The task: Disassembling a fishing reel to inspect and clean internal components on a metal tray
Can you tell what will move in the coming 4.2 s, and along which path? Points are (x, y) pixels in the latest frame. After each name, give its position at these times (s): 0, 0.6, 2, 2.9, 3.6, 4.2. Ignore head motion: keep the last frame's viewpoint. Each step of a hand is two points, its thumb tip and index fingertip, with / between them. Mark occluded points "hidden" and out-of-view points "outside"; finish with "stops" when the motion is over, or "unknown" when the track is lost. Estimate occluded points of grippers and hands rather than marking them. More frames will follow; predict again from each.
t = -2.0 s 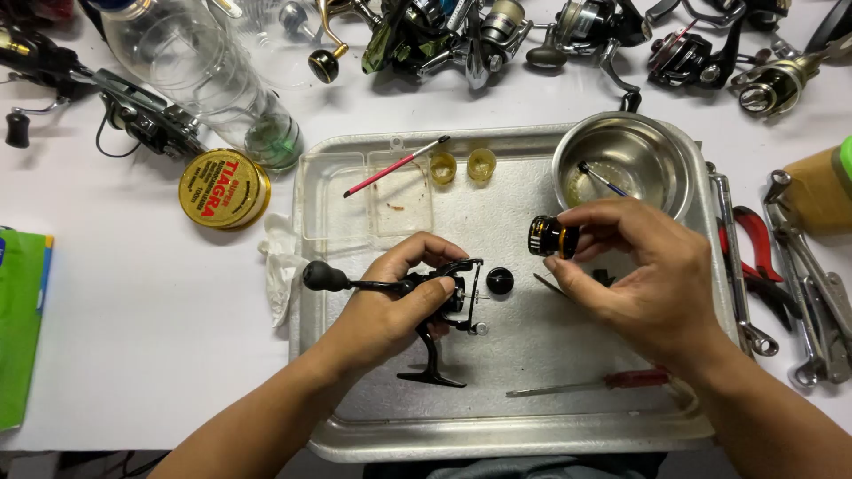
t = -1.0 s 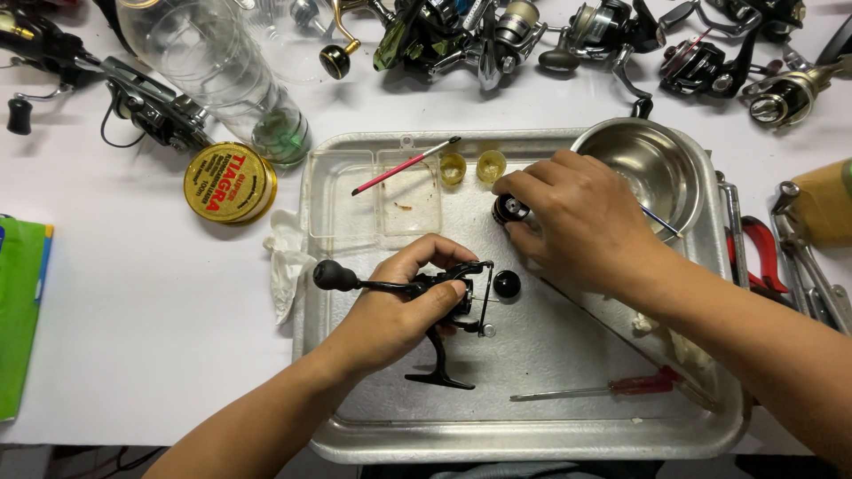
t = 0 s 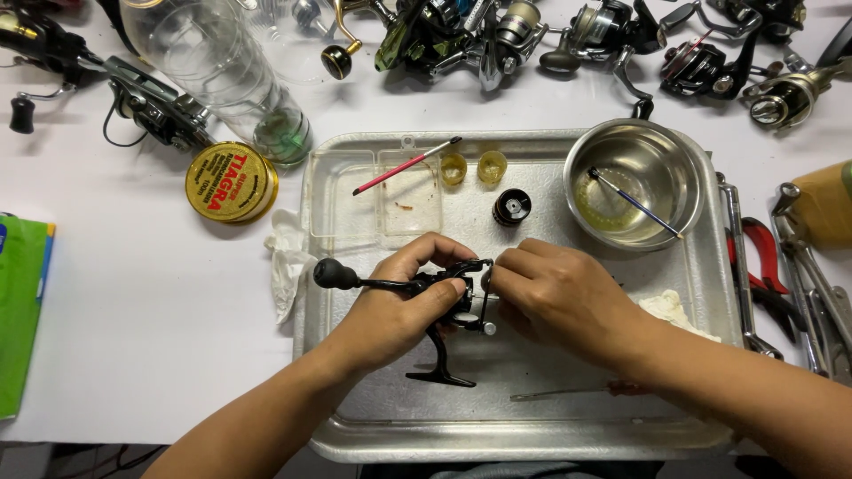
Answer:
black fishing reel body with crank handle: (430, 295) (422, 290) (422, 291) (461, 301) (529, 319) (487, 320)
round black drag knob: hidden (528, 258) (510, 204) stops
black reel rotor with bail wire: (470, 293) (460, 287) (460, 288) (493, 292) (567, 313) (524, 314)
left hand: (464, 284)/(473, 263) (452, 273)/(467, 254) (454, 275)/(468, 257) (480, 328)/(490, 252) (504, 323)/(523, 291) (512, 340)/(521, 278)
right hand: (496, 287)/(506, 291) (527, 267)/(553, 247) (523, 203)/(523, 200) (494, 330)/(493, 263) (566, 353)/(566, 285) (527, 382)/(522, 275)

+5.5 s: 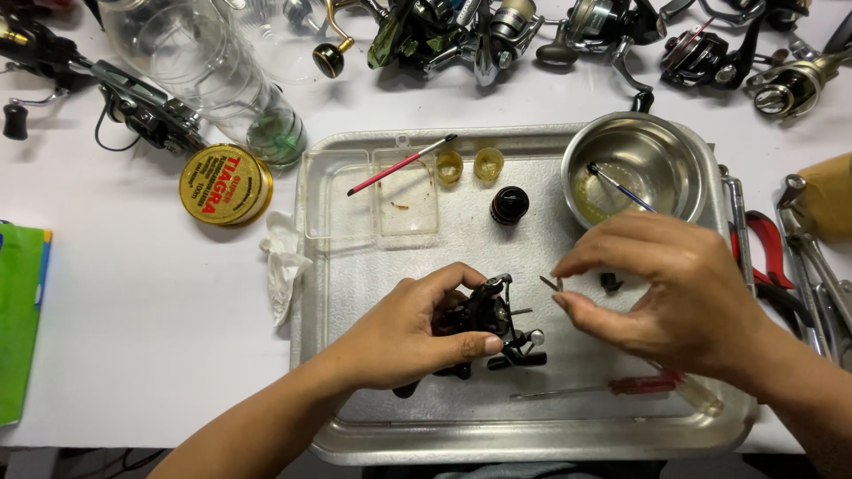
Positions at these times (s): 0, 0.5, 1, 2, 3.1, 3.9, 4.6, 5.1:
black fishing reel body with crank handle: (457, 326) (454, 330) (455, 333) (456, 303) (478, 312) (482, 335) (458, 340) (470, 334)
black reel rotor with bail wire: (494, 315) (491, 322) (491, 328) (482, 285) (483, 302) (502, 327) (491, 342) (495, 340)
small toothed metal washer: (558, 283) hidden hidden (487, 230) stops
small metal rotor nut: hidden hidden hidden hidden (489, 303) (506, 327) (497, 343) (499, 342)
silver offset ring wrench: (743, 259) (743, 259) (743, 259) (743, 259) (743, 259) (822, 307) (603, 378) (632, 355)
left hand: (498, 346)/(486, 308) (492, 351)/(489, 314) (495, 358)/(491, 320) (479, 299)/(495, 277) (496, 334)/(489, 282) (488, 350)/(526, 294) (471, 339)/(518, 309) (479, 336)/(518, 314)
right hand: (555, 293)/(561, 275) (499, 230)/(518, 229) (493, 217)/(511, 222) (690, 268)/(681, 268) (810, 259)/(797, 244) (758, 275)/(785, 290) (615, 371)/(576, 354) (630, 356)/(591, 340)

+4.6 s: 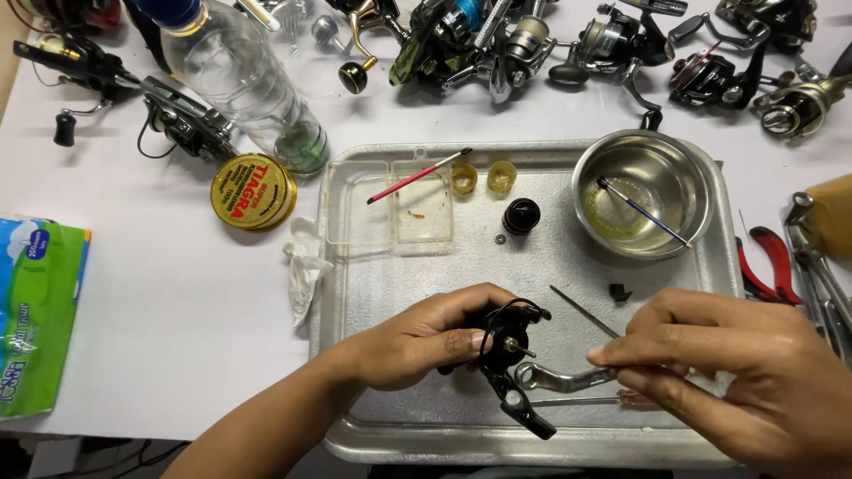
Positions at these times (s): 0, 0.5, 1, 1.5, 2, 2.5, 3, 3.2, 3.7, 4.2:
black fishing reel body with crank handle: (474, 341) (486, 336) (484, 343) (479, 344) (481, 332) (471, 315) (485, 317) (487, 320) (485, 324) (481, 329)
black reel rotor with bail wire: (506, 343) (510, 342) (508, 352) (501, 355) (506, 342) (488, 308) (505, 306) (508, 310) (507, 313) (510, 320)
small metal rotor nut: (511, 345) (514, 344) hidden hidden hidden (490, 304) (510, 303) (514, 307) (514, 308) hidden
silver offset ring wrench: (615, 373) (651, 350) (623, 338) (609, 340) (615, 331) (621, 324) (774, 279) (811, 268) (795, 260) (811, 287)
left hand: (488, 339)/(532, 313) (495, 337)/(532, 318) (491, 347)/(533, 332) (489, 349)/(529, 339) (488, 350)/(522, 312) (491, 341)/(482, 285) (496, 329)/(501, 283) (497, 328)/(504, 286) (497, 325)/(501, 291) (501, 336)/(500, 301)
right hand: (626, 374)/(589, 357) (641, 361)/(604, 344) (603, 353)/(577, 344) (593, 355)/(566, 340) (588, 343)/(569, 336) (638, 335)/(622, 326) unknown

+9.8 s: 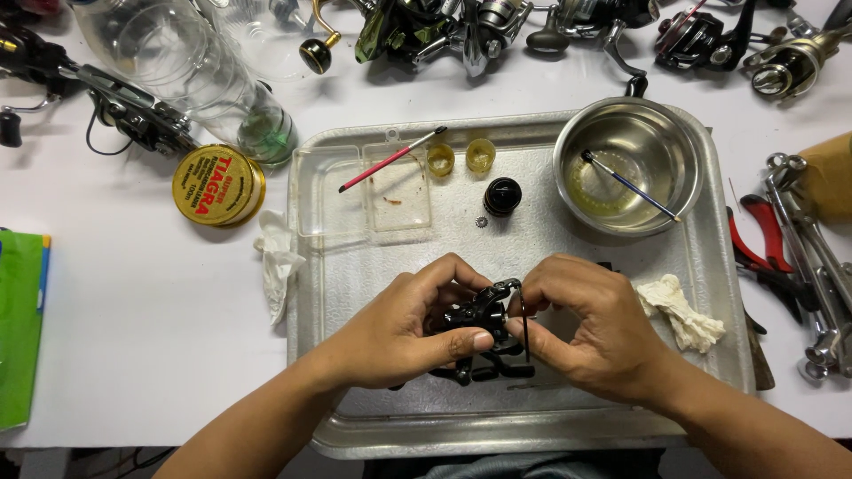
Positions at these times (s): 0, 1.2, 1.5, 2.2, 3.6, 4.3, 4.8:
black fishing reel body with crank handle: (453, 330) (438, 333) (440, 334) (315, 345) (309, 353) (464, 359) (473, 348)
black reel rotor with bail wire: (495, 317) (478, 323) (478, 329) (323, 312) (312, 318) (500, 344) (509, 335)
small metal rotor nut: hidden (536, 257) (524, 258) (498, 262) stops
rectangular metal tray: (513, 283) (513, 283) (513, 283) (516, 289) (523, 303) stops
left hand: (487, 340)/(486, 301) (471, 335)/(470, 302) (471, 340)/(472, 306) (307, 336)/(307, 298) (295, 347)/(293, 305) (484, 372)/(483, 315) (488, 365)/(481, 325)
right hand: (507, 323)/(518, 317) (535, 263)/(544, 254) (508, 242)/(521, 255) (738, 303)/(751, 288) (750, 310)/(772, 283) (501, 393)/(479, 298) (515, 374)/(499, 303)

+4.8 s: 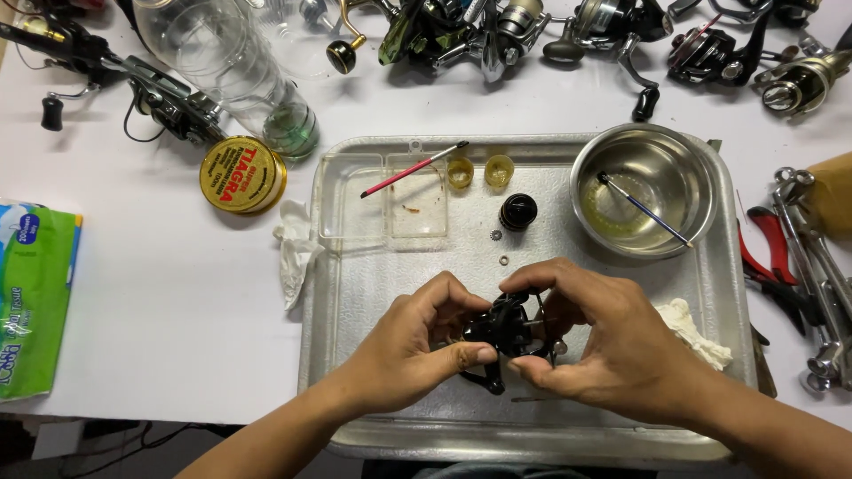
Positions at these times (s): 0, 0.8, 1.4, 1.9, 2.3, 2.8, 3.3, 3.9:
black fishing reel body with crank handle: (478, 338) (480, 340) (480, 338) (479, 333) (473, 326) (468, 321) (476, 344) (475, 349)
black reel rotor with bail wire: (513, 326) (513, 335) (533, 328) (596, 282) (602, 295) (602, 314) (633, 323) (621, 327)
left hand: (491, 354)/(486, 317) (484, 349)/(486, 318) (477, 341)/(481, 325) (471, 332)/(467, 317) (463, 320)/(460, 309) (455, 304)/(461, 307) (472, 325)/(466, 325) (473, 328)/(470, 333)
right hand: (517, 364)/(504, 295) (511, 393)/(502, 285) (527, 380)/(519, 281) (590, 337)/(592, 225) (599, 342)/(602, 246) (623, 353)/(596, 271) (676, 364)/(607, 275) (659, 360)/(588, 287)

